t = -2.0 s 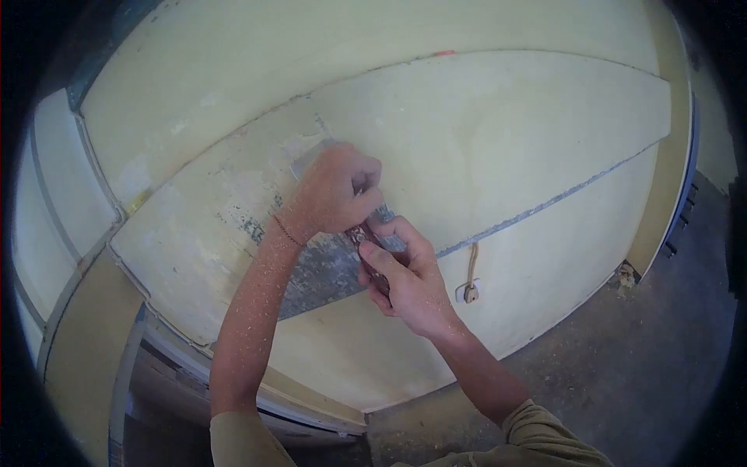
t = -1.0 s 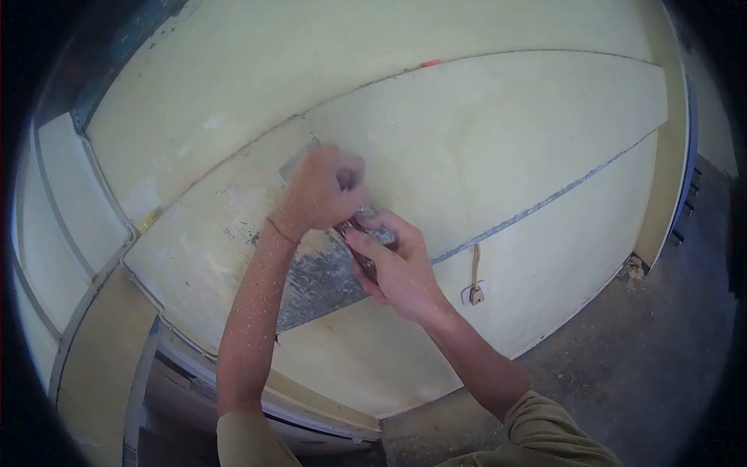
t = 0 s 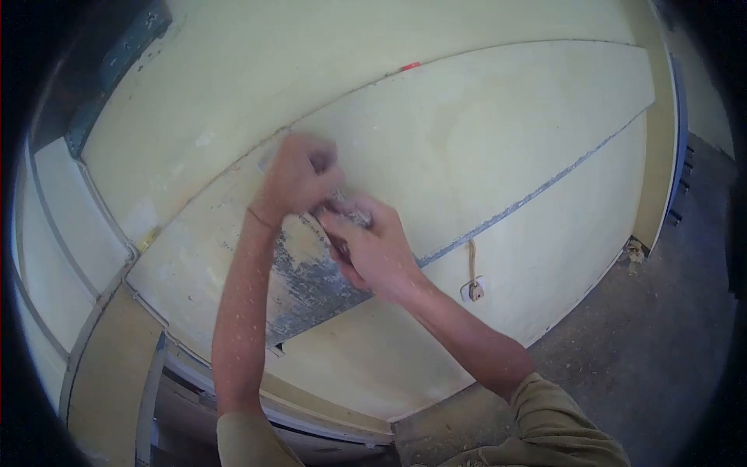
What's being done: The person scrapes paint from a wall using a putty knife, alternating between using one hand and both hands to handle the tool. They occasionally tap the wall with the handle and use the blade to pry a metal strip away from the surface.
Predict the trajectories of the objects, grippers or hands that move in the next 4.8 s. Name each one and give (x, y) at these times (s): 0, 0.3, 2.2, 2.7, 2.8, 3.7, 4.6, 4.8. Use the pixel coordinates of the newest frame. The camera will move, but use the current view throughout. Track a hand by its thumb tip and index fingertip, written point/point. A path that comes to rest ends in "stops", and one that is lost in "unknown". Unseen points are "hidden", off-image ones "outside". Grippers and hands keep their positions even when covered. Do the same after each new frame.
putty knife with dark red handle: (314, 207) (336, 239) hidden (534, 377) (526, 362) (377, 149) (369, 115) (374, 113)
left hand: (335, 176)/(319, 176) (352, 208)/(338, 206) (397, 429)/(413, 426) (455, 455)/(452, 453) (459, 432)/(454, 430) (365, 121)/(361, 145) (352, 101)/(351, 118) (352, 102)/(349, 119)
right hand: (329, 221)/(331, 224) (347, 247)/(349, 251) (544, 427)/(550, 422) (558, 388)/(556, 378) (554, 373)/(548, 360) (458, 123)/(442, 137) (407, 40)/(416, 88) (412, 42)/(419, 87)

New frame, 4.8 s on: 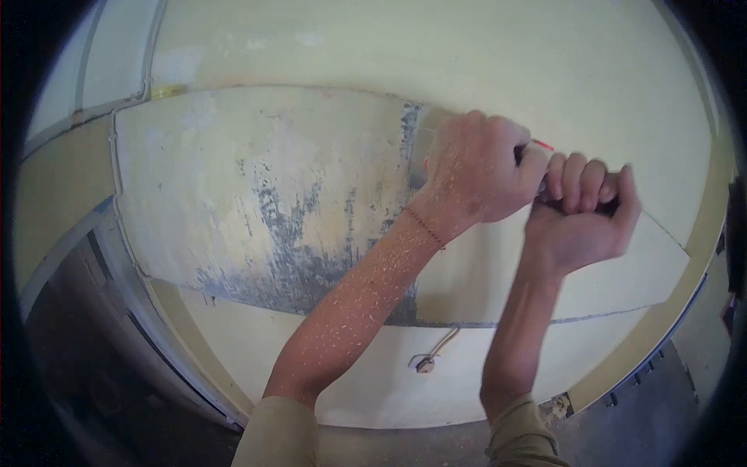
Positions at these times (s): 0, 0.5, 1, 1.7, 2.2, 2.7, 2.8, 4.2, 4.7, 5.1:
putty knife with dark red handle: (537, 179) (510, 199) (500, 210) (509, 212) (491, 218) (496, 222) (492, 217) (488, 213) (398, 438) (403, 379)
left hand: (520, 146)/(498, 157) (503, 161)/(478, 168) (498, 175)/(467, 178) (493, 174)/(467, 178) (491, 183)/(462, 180) (488, 182)/(460, 183) (490, 187)/(463, 187) (487, 189)/(463, 188) (409, 438)/(410, 436) (410, 385)/(422, 382)
right hand: (629, 162)/(601, 201) (624, 197)/(588, 232) (611, 223)/(573, 249) (606, 221)/(577, 245) (585, 232)/(561, 257) (587, 233)/(561, 258) (587, 239)/(564, 260) (579, 245)/(549, 260) (389, 463)/(389, 449) (406, 402)/(409, 379)

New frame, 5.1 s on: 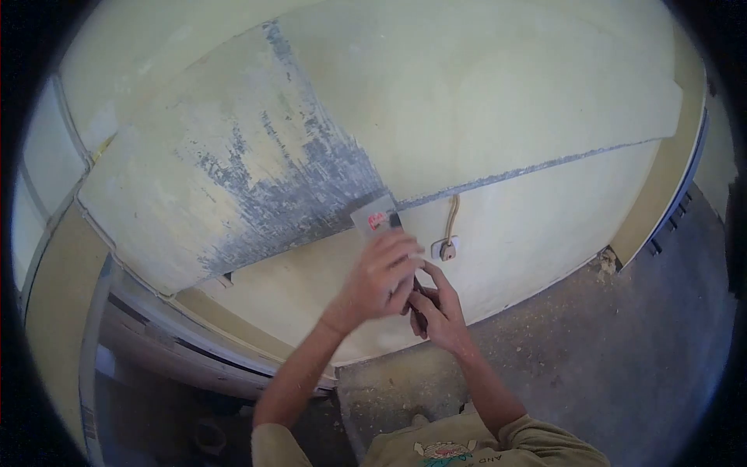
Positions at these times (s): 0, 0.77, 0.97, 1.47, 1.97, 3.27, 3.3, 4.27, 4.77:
putty knife with dark red handle: (400, 266) (395, 263) (399, 264) (395, 258) (400, 255) (385, 223) (388, 224) (402, 240) (387, 219)
left hand: (407, 270)/(416, 261) (417, 248)/(406, 248) (414, 247)/(404, 246) (410, 242)/(401, 240) (412, 237)/(404, 236) (406, 215)/(398, 215) (408, 216)/(400, 216) (410, 217)/(400, 216) (399, 208)/(389, 203)
right hand: (414, 290)/(412, 265) (404, 279)/(399, 274) (408, 277)/(404, 270) (405, 275)/(400, 271) (408, 267)/(403, 265) (400, 243)/(395, 241) (403, 244)/(398, 243) (410, 250)/(404, 252) (398, 240)/(393, 240)

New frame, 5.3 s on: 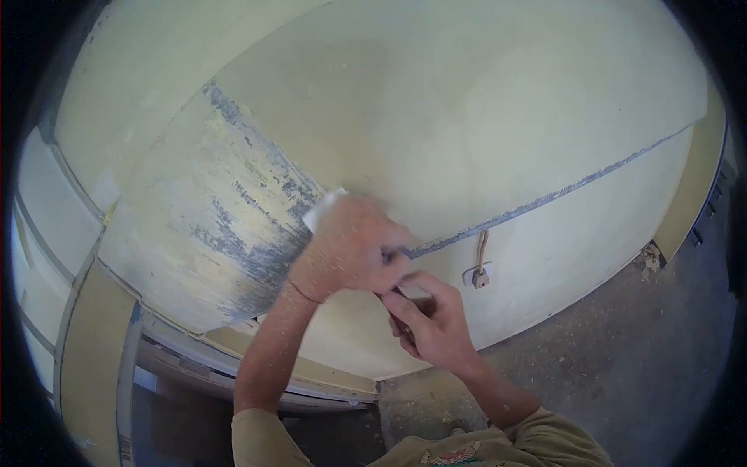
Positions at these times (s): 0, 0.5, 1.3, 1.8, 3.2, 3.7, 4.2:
putty knife with dark red handle: (373, 278) (381, 288) (337, 271) (301, 245) outside outside outside
left hand: (399, 262)/(384, 262) (391, 258)/(371, 256) (362, 237)/(339, 229) (337, 218)/(309, 204) outside outside/(434, 451) (382, 272)/(311, 270)
right hand: (393, 303)/(391, 302) (386, 305)/(383, 302) (353, 288)/(352, 289) (315, 273)/(319, 277) outside outside outside

